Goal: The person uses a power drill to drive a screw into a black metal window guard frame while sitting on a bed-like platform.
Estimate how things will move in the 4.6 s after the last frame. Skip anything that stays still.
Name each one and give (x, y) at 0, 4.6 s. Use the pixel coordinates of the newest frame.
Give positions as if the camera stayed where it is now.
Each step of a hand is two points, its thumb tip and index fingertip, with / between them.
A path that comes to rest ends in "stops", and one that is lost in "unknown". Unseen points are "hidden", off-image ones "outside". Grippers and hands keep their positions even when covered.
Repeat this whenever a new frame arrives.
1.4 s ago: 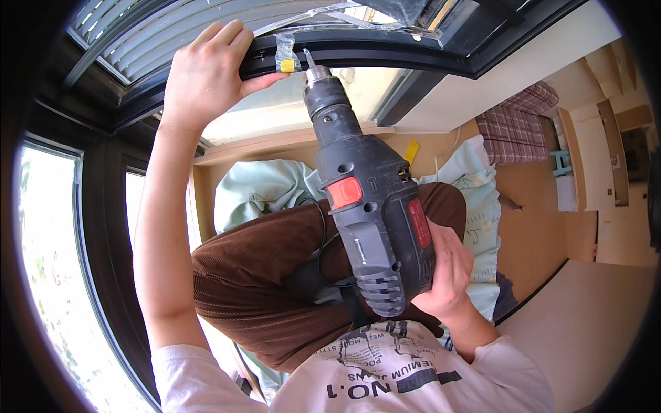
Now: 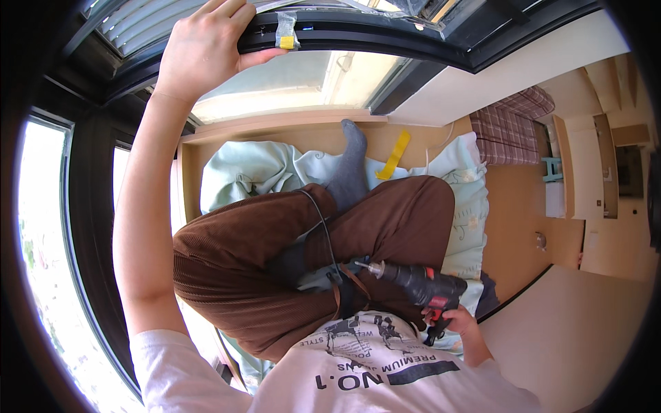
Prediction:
left hand: (277, 54)/(246, 12) (273, 48)/(229, 16)
right hand: (447, 316)/(431, 304) (344, 253)/(341, 253)

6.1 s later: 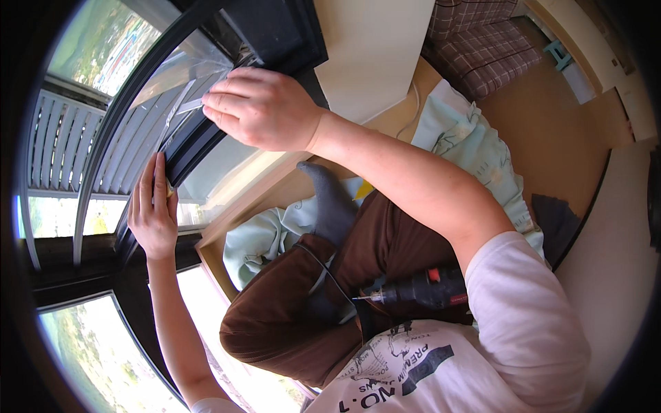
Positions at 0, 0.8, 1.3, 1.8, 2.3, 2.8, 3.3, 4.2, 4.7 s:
left hand: (169, 183)/(159, 153) (177, 187)/(154, 156) (176, 185)/(159, 155) (175, 183)/(161, 155) (181, 184)/(155, 156) (193, 184)/(159, 146) (214, 158)/(174, 152) (189, 173)/(166, 157) (176, 179)/(169, 156)
right hand: (218, 118)/(210, 109) (216, 136)/(211, 117) (221, 136)/(211, 118) (223, 134)/(212, 117) (223, 130)/(209, 112) (232, 119)/(214, 109) (263, 85)/(228, 86) (253, 101)/(219, 97) (253, 95)/(218, 95)

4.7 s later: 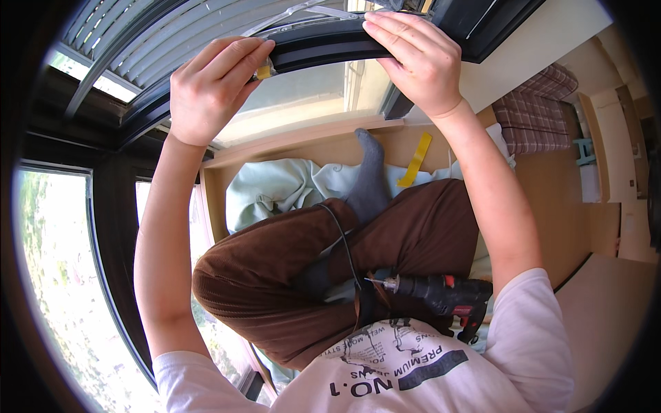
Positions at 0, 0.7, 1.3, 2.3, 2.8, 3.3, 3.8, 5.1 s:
black and red power drill: (444, 293) (444, 293) (444, 293) (445, 293) (446, 294) (462, 291) (430, 230) (415, 297)
small silver screw: (368, 279) (368, 279) (368, 279) (356, 269) (352, 264) (322, 193) (306, 85) hidden
left hand: (251, 74)/(270, 44) (278, 82)/(263, 34) (274, 74)/(263, 33) (269, 70)/(253, 25) (269, 71)/(250, 27) (274, 70)/(259, 32) (283, 72)/(265, 33) (279, 73)/(259, 31)

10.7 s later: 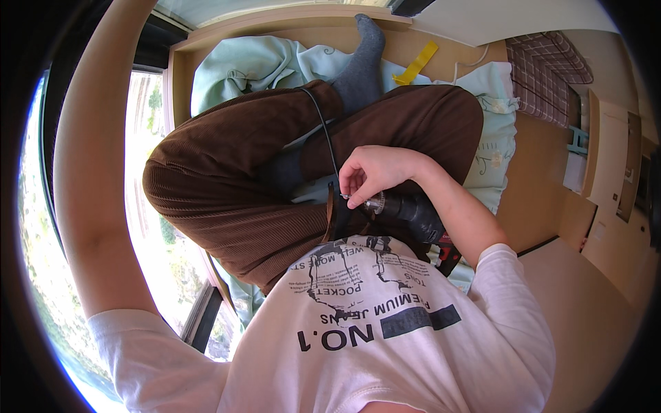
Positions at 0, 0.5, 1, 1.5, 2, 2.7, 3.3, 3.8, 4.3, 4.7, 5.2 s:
black and red power drill: (415, 214) (415, 214) (415, 214) (421, 217) (425, 216) (526, 157) (488, 93) (440, 83) (417, 85) (403, 85) (400, 76)
small silver screw: (344, 197) (339, 192) (339, 192) (337, 192) (336, 190) outside outside outside outside outside outside
right hand: (351, 207)/(351, 197) (388, 197)/(384, 178) (495, 241)/(489, 212) (450, 256)/(434, 235) (443, 254)/(428, 236) (506, 233)/(501, 193) (464, 184)/(468, 143) (450, 164)/(450, 130) (450, 155)/(441, 122) (433, 151)/(430, 125) (411, 146)/(430, 115)

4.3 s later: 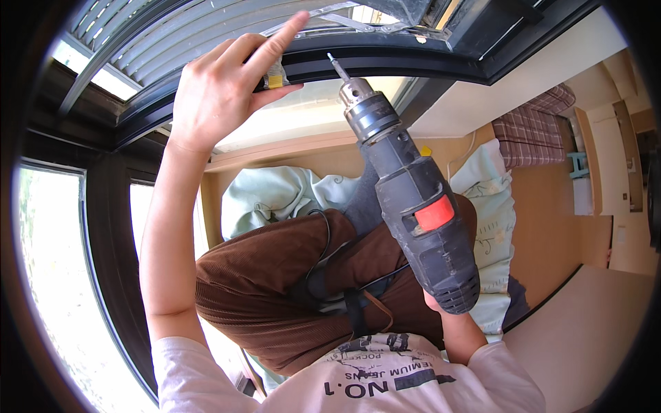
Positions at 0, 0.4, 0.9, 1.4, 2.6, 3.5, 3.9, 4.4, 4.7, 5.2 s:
black and red power drill: (415, 206) (404, 206) (400, 207) (387, 211) (380, 217) (381, 218) (370, 222) (354, 224) (345, 227) (337, 226)
small silver screw: (330, 56) (327, 56) (325, 55) (321, 57) (321, 59) (319, 63) (317, 66) (317, 68) hidden hidden
left hand: (287, 86)/(300, 24) (290, 88)/(313, 42) (289, 89)/(314, 44) (289, 88)/(313, 44) (290, 79)/(315, 37) (289, 83)/(314, 59) (287, 84)/(313, 59) (287, 86)/(316, 60) (281, 88)/(310, 57) (285, 89)/(300, 54)
right hand: (449, 260)/(440, 232) (435, 258)/(431, 234) (415, 264)/(428, 234) (407, 274)/(438, 241) (415, 287)/(449, 249) (417, 287)/(447, 245) (417, 285)/(436, 250) (404, 286)/(418, 250) (403, 294)/(411, 254) (401, 294)/(405, 251)

